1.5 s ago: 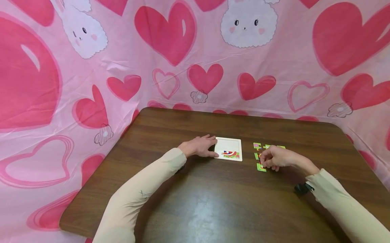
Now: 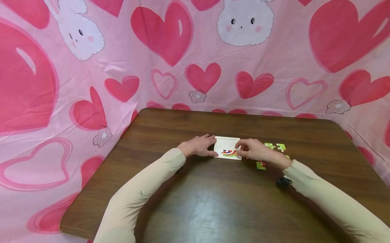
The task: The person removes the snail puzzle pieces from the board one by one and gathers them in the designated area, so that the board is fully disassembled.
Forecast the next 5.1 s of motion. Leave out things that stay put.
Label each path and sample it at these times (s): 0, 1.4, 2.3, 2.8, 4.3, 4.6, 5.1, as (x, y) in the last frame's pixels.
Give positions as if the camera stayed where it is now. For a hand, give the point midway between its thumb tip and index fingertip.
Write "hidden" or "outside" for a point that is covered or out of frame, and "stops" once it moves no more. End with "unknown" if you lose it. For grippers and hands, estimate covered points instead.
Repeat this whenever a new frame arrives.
puzzle piece with red and purple stripes: (227, 153) (227, 153) (226, 152) (229, 152) (264, 160) (269, 162) (274, 166)
right hand: (237, 153) (231, 156) (231, 154) (232, 151) (271, 161) (276, 163) (279, 166)

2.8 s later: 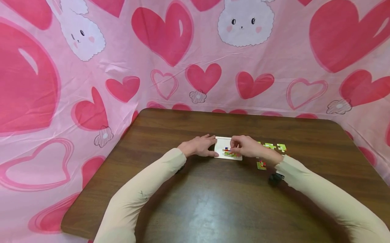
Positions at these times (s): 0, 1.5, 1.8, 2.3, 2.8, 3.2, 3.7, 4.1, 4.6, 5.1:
puzzle piece with red and purple stripes: (229, 152) (264, 160) (270, 162) (274, 167) stops
right hand: (232, 151) (271, 161) (276, 163) (279, 166) (278, 165) (278, 166) (258, 157) (248, 152) (237, 151) (236, 153)

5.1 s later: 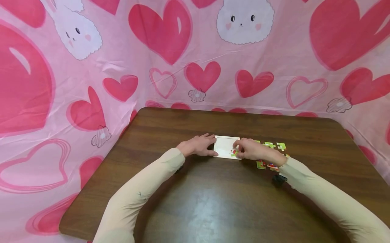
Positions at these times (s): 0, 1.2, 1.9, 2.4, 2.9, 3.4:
green and orange corner puzzle piece: (235, 153) (235, 152) (241, 150) (259, 150) (275, 158) (288, 170)
right hand: (236, 153) (233, 153) (242, 150) (261, 150) (277, 159) (289, 169)

